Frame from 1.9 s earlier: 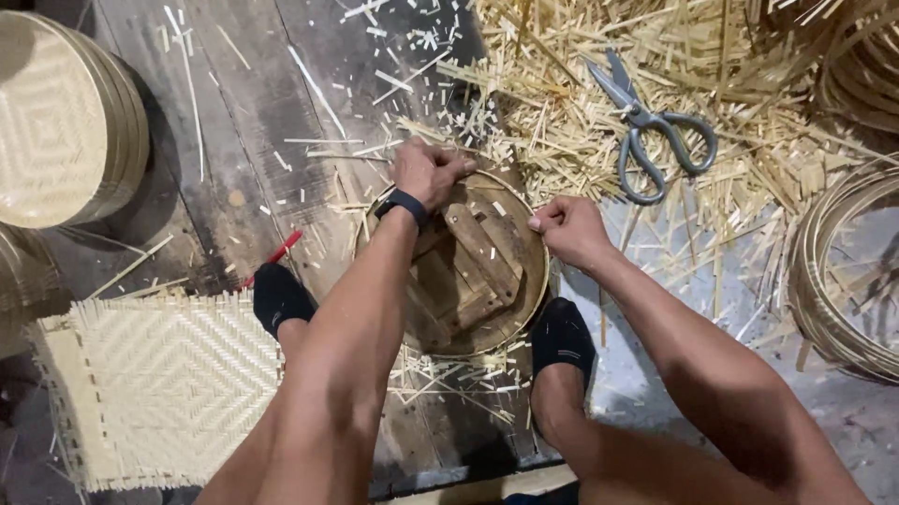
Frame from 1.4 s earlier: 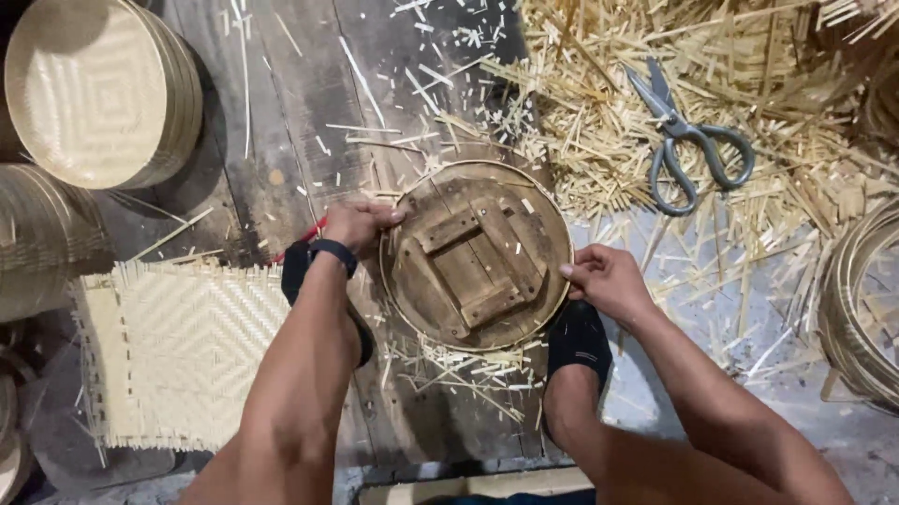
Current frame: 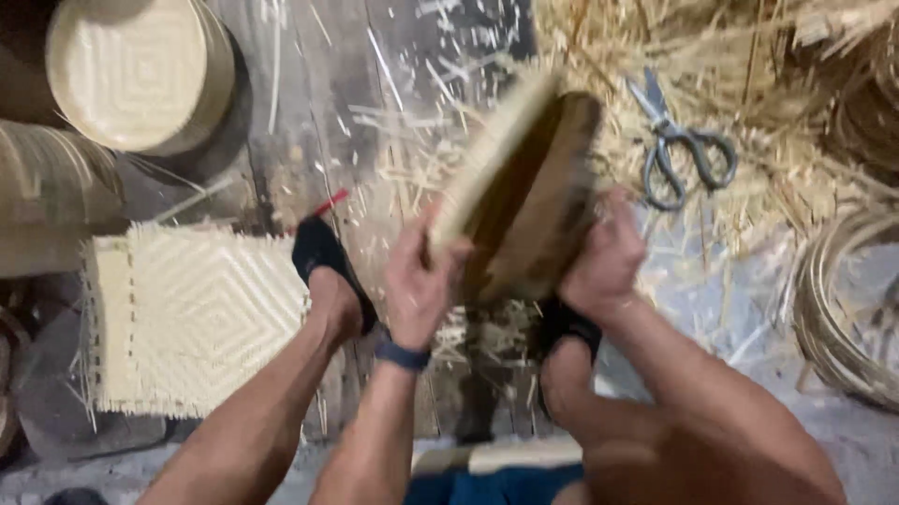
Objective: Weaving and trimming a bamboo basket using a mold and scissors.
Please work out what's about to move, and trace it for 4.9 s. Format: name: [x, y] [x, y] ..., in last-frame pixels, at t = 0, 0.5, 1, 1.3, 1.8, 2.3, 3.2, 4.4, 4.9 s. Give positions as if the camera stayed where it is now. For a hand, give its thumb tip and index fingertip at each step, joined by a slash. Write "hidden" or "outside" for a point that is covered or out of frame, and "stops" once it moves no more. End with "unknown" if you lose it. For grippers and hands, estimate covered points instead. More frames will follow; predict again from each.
round wooden mold: [534, 199] [542, 225] [518, 231] [505, 234] [504, 230] [499, 217] hidden [442, 203] hidden
round woven bamboo tray: [492, 166] [416, 178] [460, 209] [424, 128] [105, 94] [140, 97] stops
woven bamboo mat: [214, 320] [214, 320] [214, 320] [214, 320] [214, 320] [214, 320] [417, 189] [529, 218] [458, 195]
left hand: [472, 249]/[442, 201] [297, 136]/[308, 140] [550, 281]/[544, 240] [398, 242]/[410, 226] [160, 148]/[157, 129] [238, 224]/[163, 178] [406, 321]/[427, 284] [492, 310]/[497, 291] [391, 226]/[375, 226]
right hand: [616, 190]/[583, 180] [579, 240]/[540, 233] [573, 271]/[543, 290] [578, 272]/[548, 295] [583, 285]/[559, 311] [575, 271]/[556, 299] [616, 210]/[573, 221] [472, 270]/[470, 222] [493, 250]/[491, 200]

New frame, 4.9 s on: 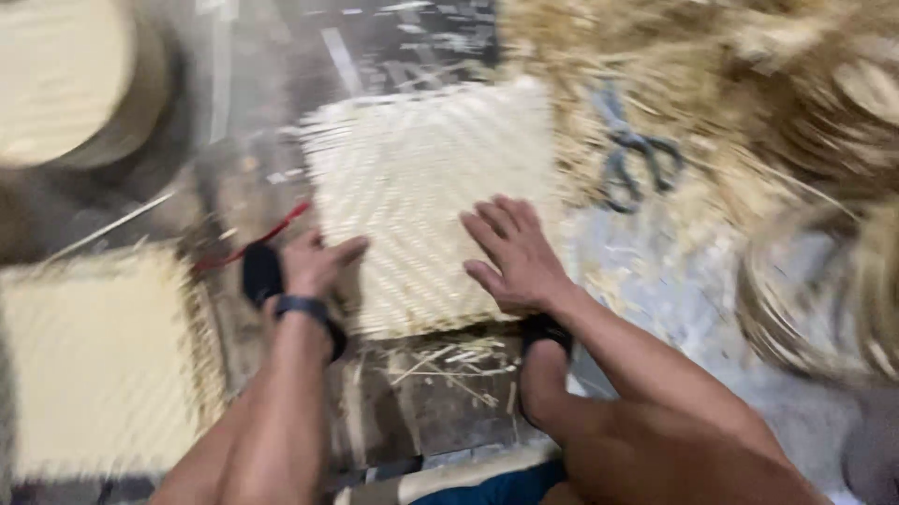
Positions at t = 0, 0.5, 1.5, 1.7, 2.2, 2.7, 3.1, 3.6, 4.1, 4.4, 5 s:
woven bamboo mat: [433, 208] [421, 207] [433, 208] [433, 208] [433, 208] [433, 208] [433, 208] [433, 208] [433, 208] [433, 208] [458, 205]
bamboo rim hoop: hidden hidden outside outside [444, 197] [414, 201] [422, 211] [432, 203] [439, 212] [439, 232] [457, 215]
stack of bamboo hoops: [864, 295] outside outside stops
left hand: [362, 241]/[342, 240] [355, 241]/[319, 236] [478, 223]/[423, 136] [685, 309]/[746, 203] [284, 199]/[307, 184] [298, 209]/[311, 211] [338, 227]/[325, 222] [345, 232]/[339, 227] [354, 232]/[346, 226] [354, 236]/[345, 229] [423, 110]/[424, 97]
right hand: [476, 262]/[474, 213] outside outside outside [604, 149]/[601, 110] [534, 170]/[544, 139] [521, 182]/[520, 157] [528, 177]/[534, 172] [536, 185]/[544, 180] [539, 193]/[547, 186] [426, 294]/[426, 252]

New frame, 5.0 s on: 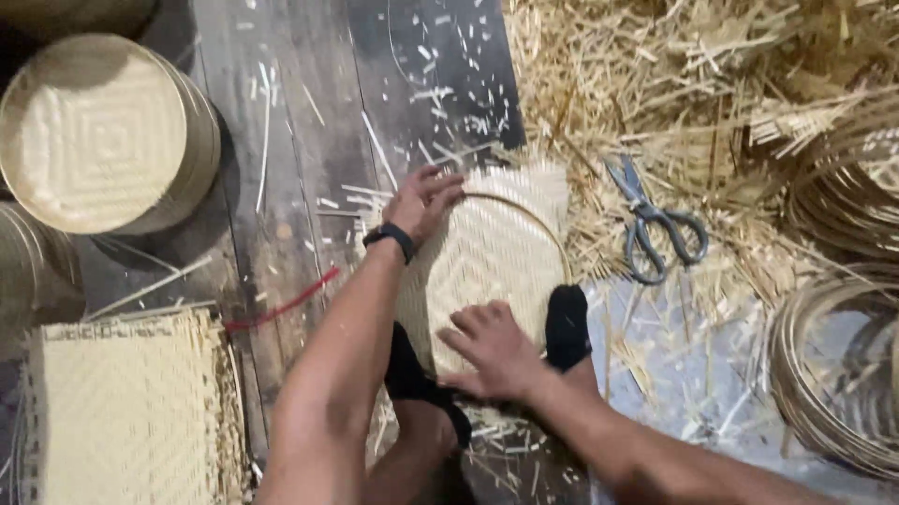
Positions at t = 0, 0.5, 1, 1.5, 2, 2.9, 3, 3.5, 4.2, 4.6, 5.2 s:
woven bamboo mat: [485, 274] [479, 290] [462, 295] [469, 289] [450, 274] [468, 301] [468, 301] [463, 293] [467, 295] [465, 294] [480, 304]
bamboo rim hoop: [485, 288] [482, 289] [467, 296] [469, 289] [450, 274] [468, 301] [468, 301] [463, 293] [467, 295] [465, 294] [480, 304]
grey metal scissors: [648, 215] [648, 215] [648, 215] [648, 215] [648, 215] [648, 215] [648, 215] [641, 223] [574, 255] [577, 244] [590, 258]
left hand: [452, 181]/[452, 168] [455, 187]/[450, 195] [386, 209]/[373, 216] [337, 229]/[341, 237] [336, 249]/[354, 262] [375, 267]/[352, 264] [437, 273]/[370, 252] [510, 246]/[420, 242] [530, 287]/[469, 238] [526, 302]/[481, 240] [522, 342]/[518, 261]
right hand: [450, 362]/[451, 318] [499, 174]/[508, 187] [529, 207]/[519, 236] [587, 201]/[598, 204] [550, 263]/[557, 257] [598, 252]/[607, 239] [623, 248]/[649, 232] [659, 265]/[680, 244] [601, 288]/[614, 275] [586, 270]/[613, 250] [597, 272]/[624, 248]

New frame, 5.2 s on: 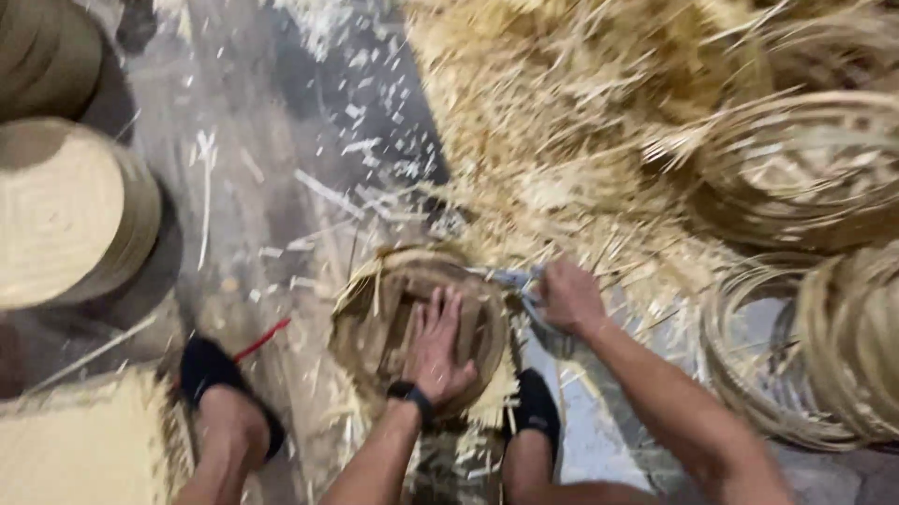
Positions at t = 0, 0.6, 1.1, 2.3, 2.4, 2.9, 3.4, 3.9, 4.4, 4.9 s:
round wooden mold: [426, 337] [419, 336] [406, 333] [411, 332] [407, 329] [395, 332] [401, 336] [401, 337] stops
woven bamboo mat: [426, 337] [419, 336] [406, 333] [412, 332] [407, 329] [395, 332] [402, 336] [402, 337] stops
bamboo rim hoop: [426, 337] [419, 336] [406, 333] [412, 332] [407, 329] [395, 332] [402, 336] [402, 337] stops
grey metal scissors: [523, 283] [488, 270] [472, 265] [471, 266] [467, 261] [484, 275] [507, 283] [497, 280] [487, 281] [480, 282]
left hand: [468, 368]/[454, 292] [460, 372]/[452, 299] [469, 311]/[410, 296] [442, 388]/[445, 330] [434, 383]/[440, 333] [452, 332]/[394, 294] [446, 374]/[421, 308] [448, 351]/[406, 315] [457, 352]/[406, 312] [453, 376]/[416, 319]
right hand: [529, 295]/[549, 271] [513, 285]/[529, 268] [499, 288]/[510, 258] [509, 281]/[517, 269] [509, 283]/[512, 262] [512, 303]/[524, 285] [541, 293]/[554, 291] [520, 301]/[535, 281] [505, 300]/[522, 276] [499, 296]/[515, 273]

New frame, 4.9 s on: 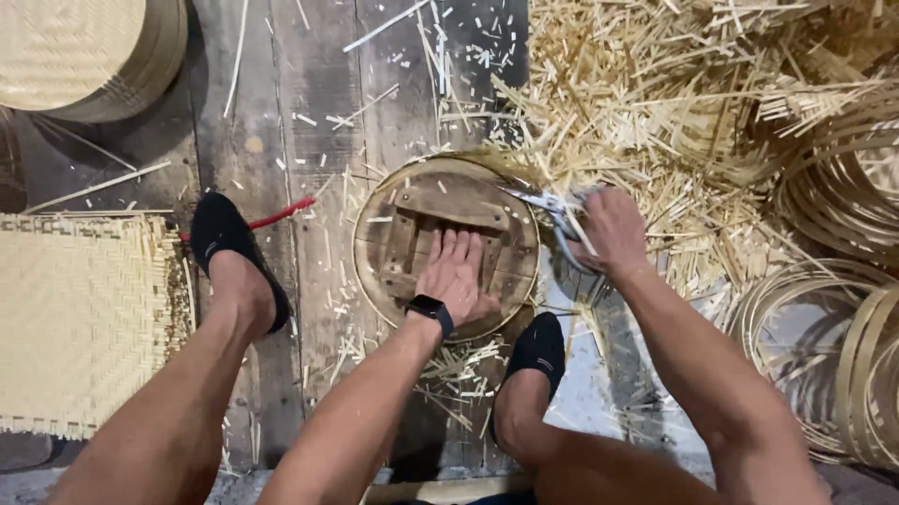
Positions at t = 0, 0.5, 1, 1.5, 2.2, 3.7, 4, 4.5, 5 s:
round wooden mold: [447, 248] [449, 248] [445, 256] [448, 257] [458, 266] [466, 213] [539, 232] [589, 281] [487, 238]
woven bamboo mat: [447, 248] [449, 249] [445, 258] [453, 256] [466, 257] [448, 236] [463, 223] [380, 176] outside
bamboo rim hoop: [447, 248] [449, 249] [445, 258] [453, 256] [466, 257] [448, 236] [463, 223] [380, 176] outside
grey metal scissors: [556, 206] [536, 187] [580, 210] [606, 191] [652, 185] stops
left hand: [497, 296]/[471, 228] [472, 315]/[479, 246] [444, 300]/[477, 267] [446, 303]/[486, 276] [513, 185]/[496, 186] [413, 260]/[393, 252] [387, 221]/[377, 202] [450, 169]/[399, 135] [341, 150]/[342, 116]
right hand: [566, 226]/[592, 204] [564, 222]/[582, 182] [588, 230]/[606, 218] [603, 211]/[615, 204] [537, 260]/[542, 263] [508, 238]/[520, 200] [632, 217]/[585, 200] [686, 276]/[657, 250] [565, 241]/[530, 232]

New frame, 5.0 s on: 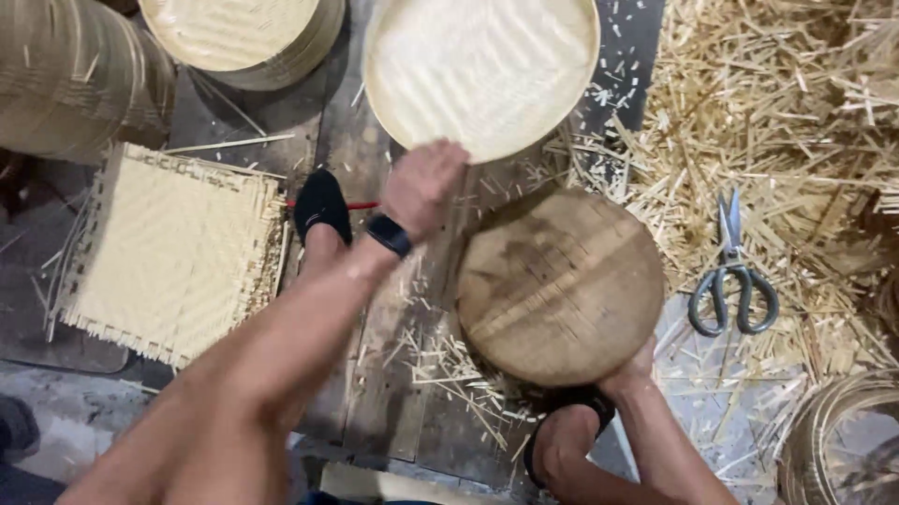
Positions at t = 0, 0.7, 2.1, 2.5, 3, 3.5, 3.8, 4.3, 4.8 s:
round wooden mold: [560, 288] [552, 292] [524, 281] [524, 281] [524, 281] [524, 281] [524, 281] [524, 281] hidden
woven bamboo mat: [480, 59] outside [169, 103] stops
bamboo rim hoop: [480, 59] outside [169, 103] stops
woven bamboo mat: [171, 255] [171, 255] [167, 269] [180, 260] [89, 198] [197, 227] [212, 227] [182, 197] [511, 248]
woven bamboo mat: hidden hidden hidden hidden [208, 261] [237, 287] [204, 267] [209, 279] [209, 279]
left hand: [452, 179]/[463, 151] [258, 84]/[267, 71] [232, 288]/[227, 282] [225, 259]/[223, 257] [101, 252]/[106, 260] [216, 259]/[217, 262] [265, 240]/[260, 248] [151, 223]/[147, 224] [480, 348]/[485, 355]
right hand: [643, 310]/[605, 291] [626, 344]/[599, 341] [561, 361]/[550, 378] [563, 357]/[549, 370] [565, 360]/[550, 370] [570, 362]/[555, 373] [571, 364]/[556, 375] [575, 364]/[560, 373] [645, 313]/[617, 304]

